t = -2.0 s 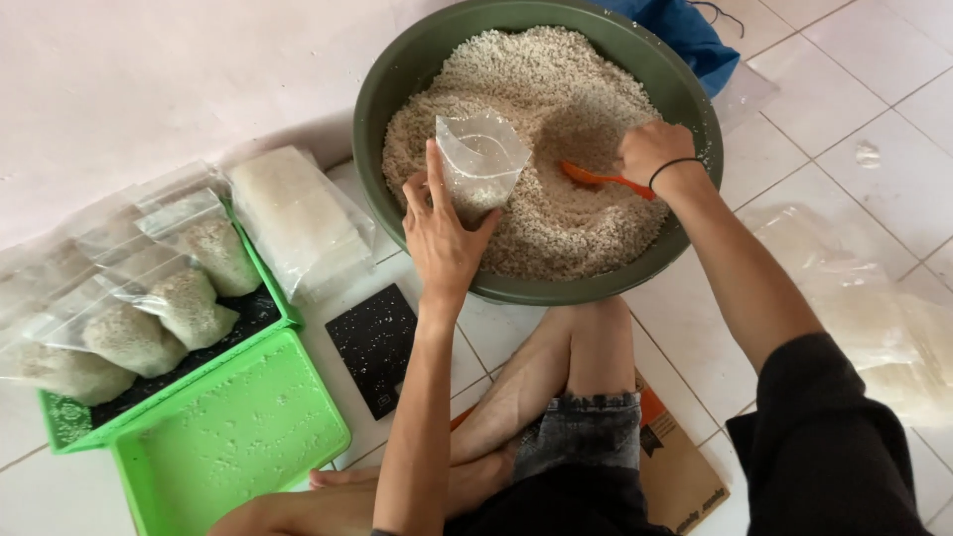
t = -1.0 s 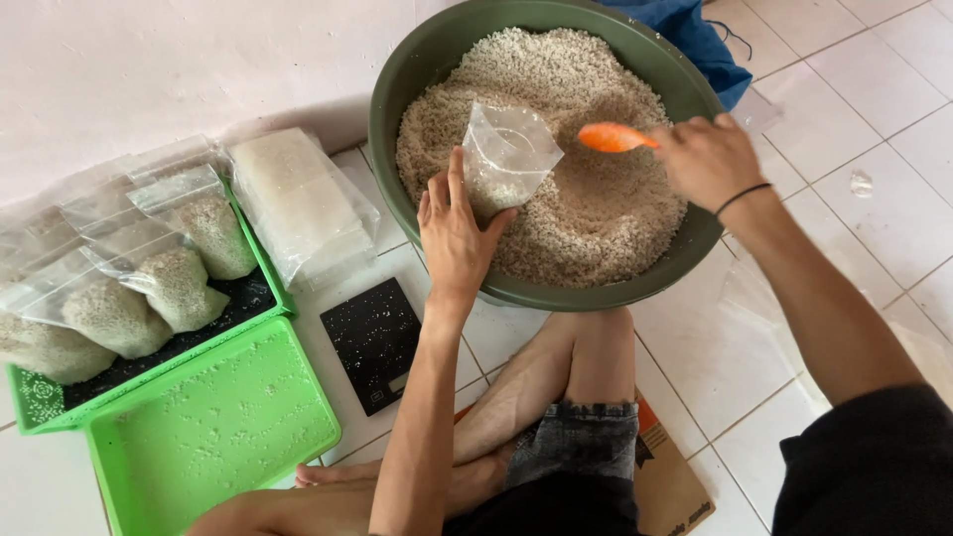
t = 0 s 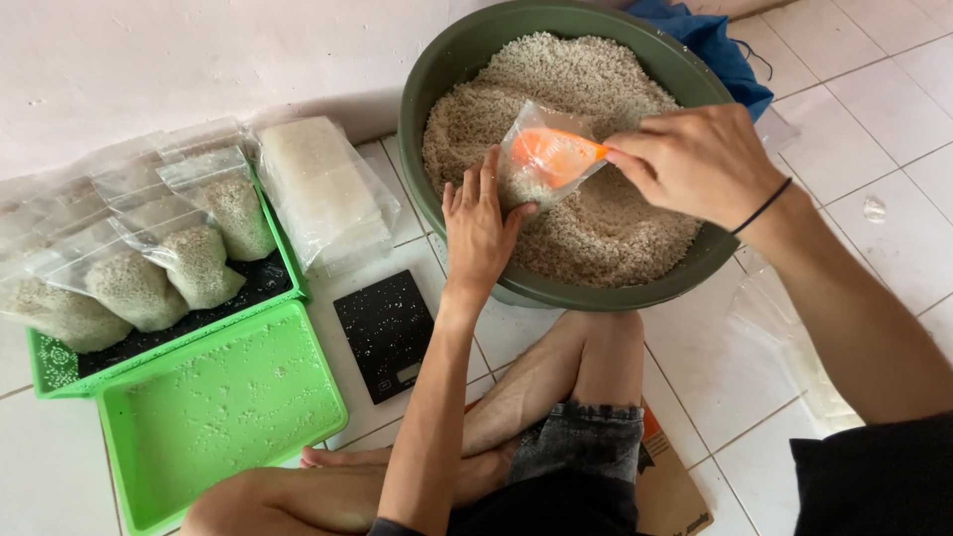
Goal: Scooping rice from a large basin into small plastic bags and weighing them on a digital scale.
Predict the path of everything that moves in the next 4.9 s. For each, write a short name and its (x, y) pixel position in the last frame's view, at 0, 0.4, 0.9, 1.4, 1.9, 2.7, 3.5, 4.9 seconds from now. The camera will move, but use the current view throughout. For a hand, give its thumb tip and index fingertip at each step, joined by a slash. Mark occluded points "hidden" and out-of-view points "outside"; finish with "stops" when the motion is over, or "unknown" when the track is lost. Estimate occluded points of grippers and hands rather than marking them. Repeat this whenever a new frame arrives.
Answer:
orange plastic scoop: (588, 153) (594, 144) (629, 112) (662, 143) (643, 207) stops
clear zip bag of rice: (542, 161) (544, 164) (540, 164) (538, 162) (515, 177) (482, 132) (357, 326) (394, 333)
left hand: (540, 205)/(490, 148) (540, 205)/(492, 149) (541, 206)/(491, 148) (538, 201)/(485, 146) (498, 154)/(483, 130) (427, 104)/(423, 94) (329, 329)/(324, 330) (348, 366)/(345, 349)
right hand: (621, 142)/(618, 140) (641, 136)/(625, 129) (685, 109)/(672, 100) (699, 143)/(690, 140) (560, 179)/(564, 158) (547, 103)/(547, 99) (378, 297)/(382, 299) (438, 321)/(427, 313)

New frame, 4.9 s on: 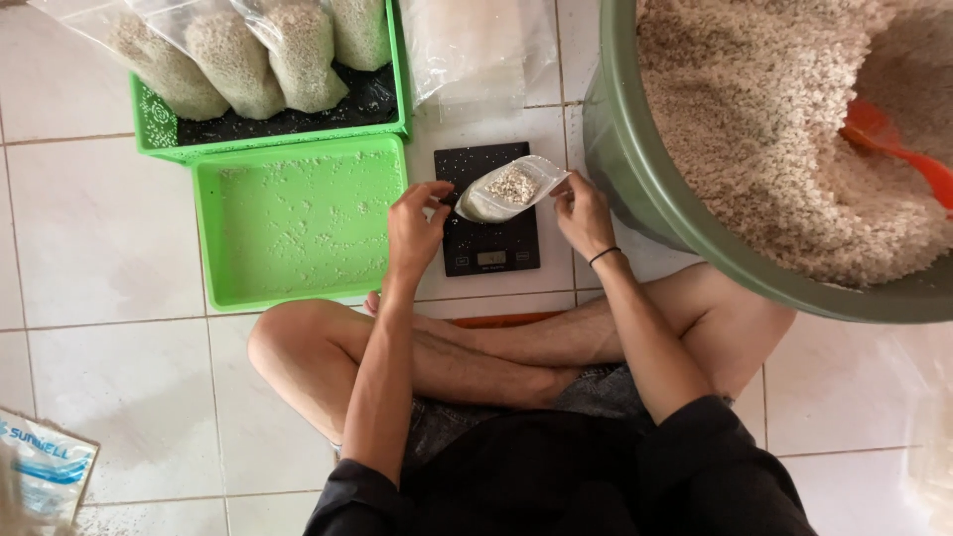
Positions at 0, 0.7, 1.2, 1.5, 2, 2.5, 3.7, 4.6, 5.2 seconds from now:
clear zip bag of rice: (506, 189) (507, 188) (509, 189) (511, 187) (485, 194) (466, 189) stops
left hand: (449, 210)/(453, 191) (441, 225)/(451, 203) (443, 229)/(449, 198) (463, 240)/(448, 172) (480, 211)/(469, 180) (441, 171)/(438, 164) (441, 174)/(440, 173) (455, 185)/(453, 184) (453, 179)/(449, 176)
right hand: (561, 196)/(553, 182) (560, 203)/(554, 202) (559, 204)/(552, 203) (544, 207)/(552, 176) (485, 209)/(493, 162) (471, 170)/(481, 164) (466, 173)/(473, 164) (458, 183)/(466, 173) (459, 183)/(470, 171)

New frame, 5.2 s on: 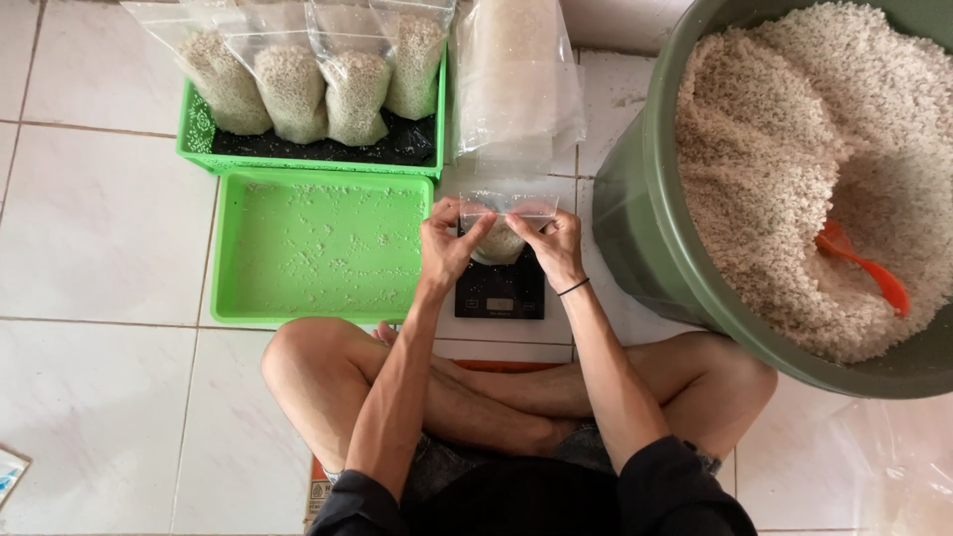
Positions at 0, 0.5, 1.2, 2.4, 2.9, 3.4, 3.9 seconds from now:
clear zip bag of rice: (500, 229) (502, 227) (503, 224) (494, 233) (493, 228) (500, 225) (486, 207)
left hand: (495, 217)/(491, 214) (492, 216)/(488, 212) (490, 214)/(486, 209) (482, 209)/(476, 211) (480, 206)/(475, 206) (486, 212)/(472, 200) (532, 238)/(461, 190)
right hand: (501, 220)/(510, 212) (512, 218)/(519, 209) (528, 212)/(533, 204) (489, 212)/(477, 169) (518, 215)/(516, 185) (534, 213)/(538, 197) (522, 186)/(525, 170)

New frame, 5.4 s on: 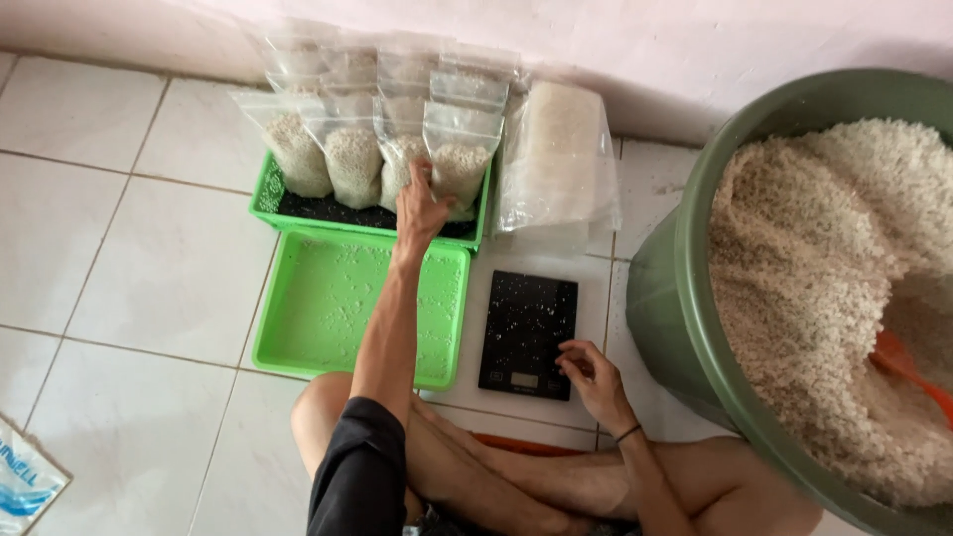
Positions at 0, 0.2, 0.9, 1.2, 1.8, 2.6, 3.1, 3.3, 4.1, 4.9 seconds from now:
empty clear zip bag: hidden hidden hidden hidden hidden hidden hidden hidden (538, 230) (552, 317)
left hand: (458, 201)/(433, 171) (459, 198)/(436, 173) (464, 205)/(443, 169) (468, 197)/(448, 172) (492, 254)/(493, 242) (523, 348)/(529, 343) (526, 347)/(532, 343) (525, 346)/(532, 343) (524, 345)/(530, 341) (544, 360)/(528, 311)
right hand: (566, 363)/(561, 350) (564, 364)/(560, 351) (564, 364)/(557, 352) (565, 364)/(559, 354) (573, 367)/(558, 366) (560, 217)/(563, 201) (558, 204)/(555, 201) (562, 203)/(558, 206) (567, 226)/(566, 229) (575, 324)/(580, 315)

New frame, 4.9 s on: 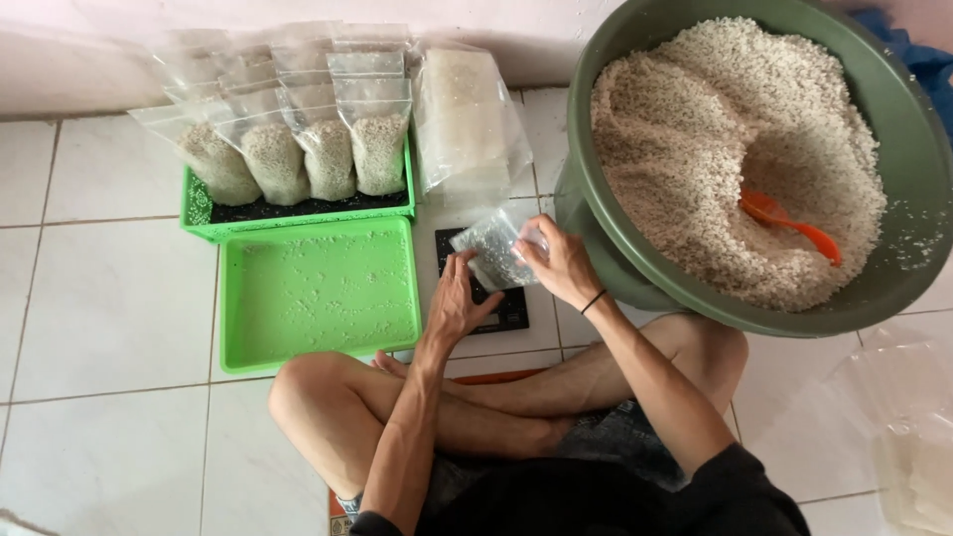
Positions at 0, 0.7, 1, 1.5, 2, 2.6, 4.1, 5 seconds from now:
empty clear zip bag: (497, 250) (480, 260) (478, 245) (471, 242) (451, 256) (472, 264) (498, 306) (482, 274)
left hand: (501, 293)/(476, 252) (516, 300)/(483, 232) (509, 294)/(505, 256) (469, 264)/(479, 258) (491, 283)/(490, 291) (505, 307)/(476, 234) (503, 330)/(502, 262) (501, 284)/(484, 247)
right hand: (517, 249)/(520, 240) (515, 266)/(497, 251) (507, 267)/(503, 240) (473, 294)/(473, 263) (477, 282)/(487, 280) (498, 270)/(496, 260) (491, 293)/(490, 301) (511, 280)/(505, 250)

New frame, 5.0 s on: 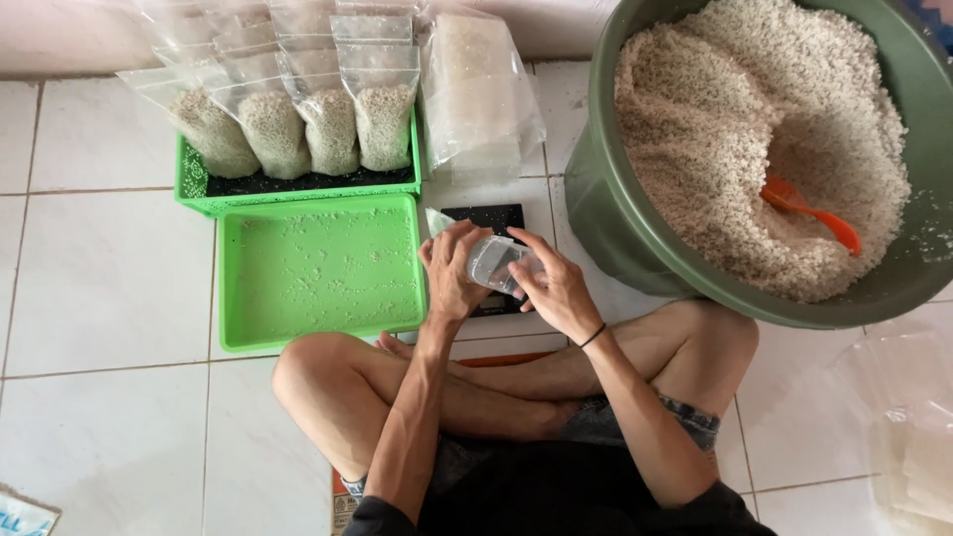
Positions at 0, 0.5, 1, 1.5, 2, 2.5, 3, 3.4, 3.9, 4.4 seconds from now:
empty clear zip bag: (488, 258) (496, 256) (504, 258) (502, 251) (510, 252) (504, 255) (505, 260) (512, 249) (489, 255) (494, 262)
left hand: (507, 268)/(491, 229) (498, 284)/(488, 220) (493, 272)/(481, 231) (501, 273)/(454, 207) (452, 238)/(457, 234) (450, 240)/(453, 237) (446, 246)/(452, 245) (469, 266)/(449, 224) (519, 282)/(495, 226) (522, 277)/(485, 219)
right hand: (519, 265)/(513, 233) (544, 260)/(530, 249) (554, 258)/(532, 246) (563, 253)/(546, 242) (577, 253)/(560, 251) (570, 255)/(554, 247) (570, 258)/(554, 252) (571, 253)/(555, 241) (529, 252)/(507, 244) (492, 267)/(482, 236)

